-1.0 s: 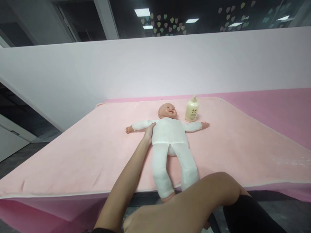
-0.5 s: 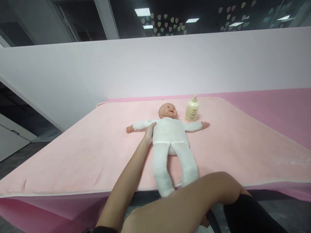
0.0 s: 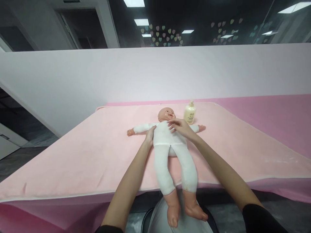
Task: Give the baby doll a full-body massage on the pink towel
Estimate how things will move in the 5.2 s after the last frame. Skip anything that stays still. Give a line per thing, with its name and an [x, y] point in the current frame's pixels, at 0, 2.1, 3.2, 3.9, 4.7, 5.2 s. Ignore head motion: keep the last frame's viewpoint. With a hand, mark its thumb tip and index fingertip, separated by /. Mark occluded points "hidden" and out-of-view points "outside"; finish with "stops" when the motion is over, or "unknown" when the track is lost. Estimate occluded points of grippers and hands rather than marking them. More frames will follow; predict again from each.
right hand: [171, 126]/[168, 124] [188, 123]/[189, 122] [195, 125]/[198, 124] stops

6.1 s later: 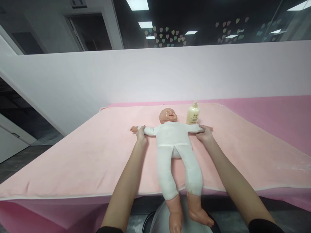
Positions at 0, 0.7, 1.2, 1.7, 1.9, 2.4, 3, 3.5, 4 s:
left hand: [145, 126]/[143, 127] [145, 126]/[143, 127] [158, 129]/[153, 117] [149, 125]/[138, 118] [159, 131]/[163, 120] [158, 132]/[163, 120] [159, 132]/[161, 120] [138, 123]/[129, 121] [130, 128]/[131, 126]
right hand: [198, 126]/[201, 124] [198, 126]/[201, 125] [189, 127]/[191, 119] [199, 125]/[205, 121] [187, 130]/[183, 123] [188, 133]/[181, 125] [185, 130]/[187, 119] [208, 119]/[213, 120] [218, 126]/[210, 125]

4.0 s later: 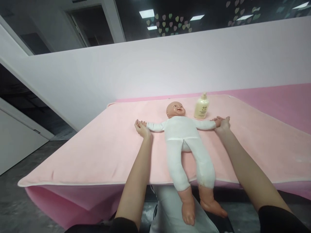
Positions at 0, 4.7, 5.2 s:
left hand: [138, 122]/[138, 120] [162, 123]/[156, 112] [166, 126]/[167, 115]
right hand: [228, 117]/[219, 117] [196, 121]/[195, 113] [192, 124]/[190, 117]

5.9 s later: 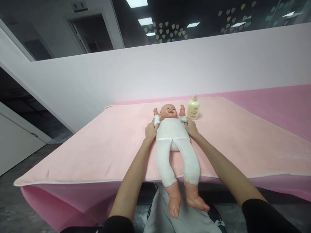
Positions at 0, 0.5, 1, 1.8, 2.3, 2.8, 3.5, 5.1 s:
left hand: [159, 123]/[156, 118] [159, 123]/[158, 124] [156, 128]/[155, 126] [157, 122]/[158, 123] [157, 124]/[157, 121] [158, 122]/[158, 123] stops

